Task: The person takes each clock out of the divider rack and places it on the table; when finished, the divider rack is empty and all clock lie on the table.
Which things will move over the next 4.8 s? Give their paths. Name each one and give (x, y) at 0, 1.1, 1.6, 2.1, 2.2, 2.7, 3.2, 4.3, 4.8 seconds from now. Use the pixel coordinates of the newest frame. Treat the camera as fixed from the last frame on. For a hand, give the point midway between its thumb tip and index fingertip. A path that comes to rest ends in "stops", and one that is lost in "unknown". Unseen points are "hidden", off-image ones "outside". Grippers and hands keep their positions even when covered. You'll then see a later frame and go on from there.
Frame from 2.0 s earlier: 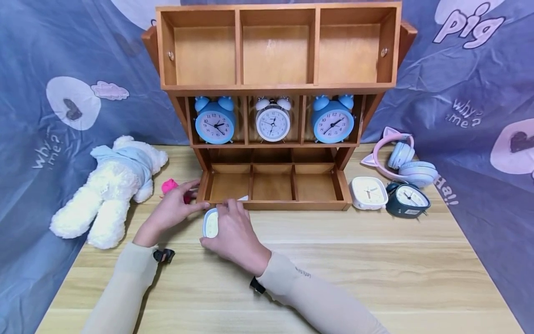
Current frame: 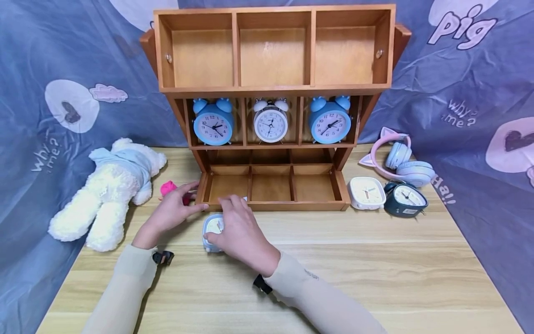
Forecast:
right hand: (215, 219) (257, 165) (294, 141) (331, 128) (338, 126) (344, 126) (340, 122) stops

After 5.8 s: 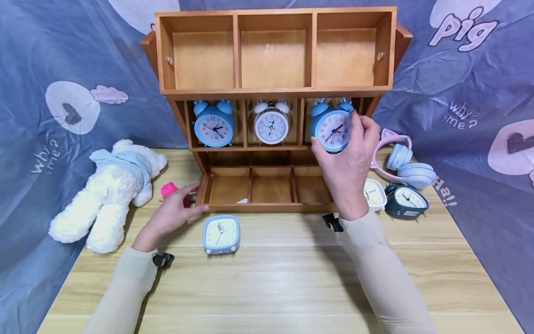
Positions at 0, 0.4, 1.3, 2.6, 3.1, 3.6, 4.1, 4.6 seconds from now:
blue twin-bell alarm clock: (333, 129) (330, 135) (314, 163) (278, 219) (273, 233) stops
right hand: (339, 122) (336, 130) (318, 161) (282, 220) (274, 234) stops

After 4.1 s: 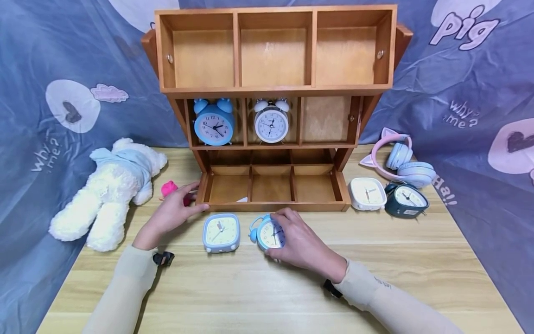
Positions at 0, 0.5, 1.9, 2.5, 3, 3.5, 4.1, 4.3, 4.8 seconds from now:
right hand: (273, 235) (272, 232) (273, 167) (281, 135) (277, 124) (273, 121) stops

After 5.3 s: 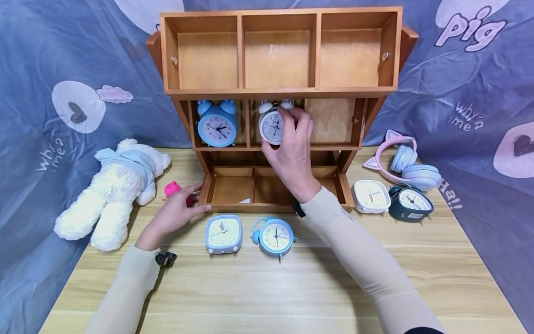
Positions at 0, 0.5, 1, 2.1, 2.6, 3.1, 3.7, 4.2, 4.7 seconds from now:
white twin-bell alarm clock: (275, 125) (274, 126) (277, 131) (286, 148) (295, 156) (304, 172) (313, 191) (318, 204) (320, 221)
right hand: (276, 121) (275, 122) (278, 127) (287, 146) (296, 154) (307, 172) (315, 192) (321, 206) (325, 223)

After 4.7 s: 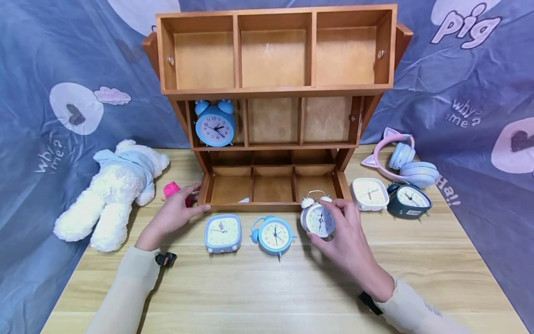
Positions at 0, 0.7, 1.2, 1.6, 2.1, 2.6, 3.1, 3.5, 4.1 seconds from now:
white twin-bell alarm clock: (319, 219) (320, 231) stops
right hand: (323, 221) (322, 231) (323, 232) (324, 230) (324, 229) (323, 222) (313, 210) (289, 192) (254, 163)

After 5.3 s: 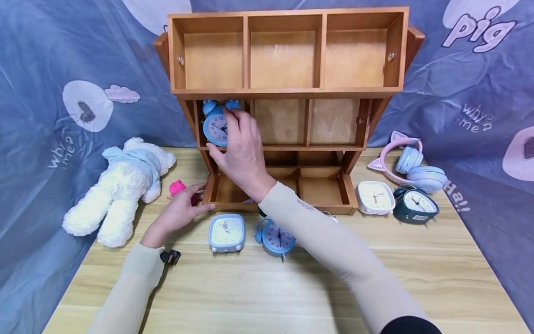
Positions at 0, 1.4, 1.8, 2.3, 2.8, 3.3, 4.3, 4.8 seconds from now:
blue twin-bell alarm clock: (222, 127) (220, 127) (218, 128) (217, 130) (216, 136) (219, 146) (240, 165) (260, 171)
right hand: (218, 124) (212, 119) (208, 118) (208, 123) (208, 131) (210, 140) (233, 161) (255, 168)

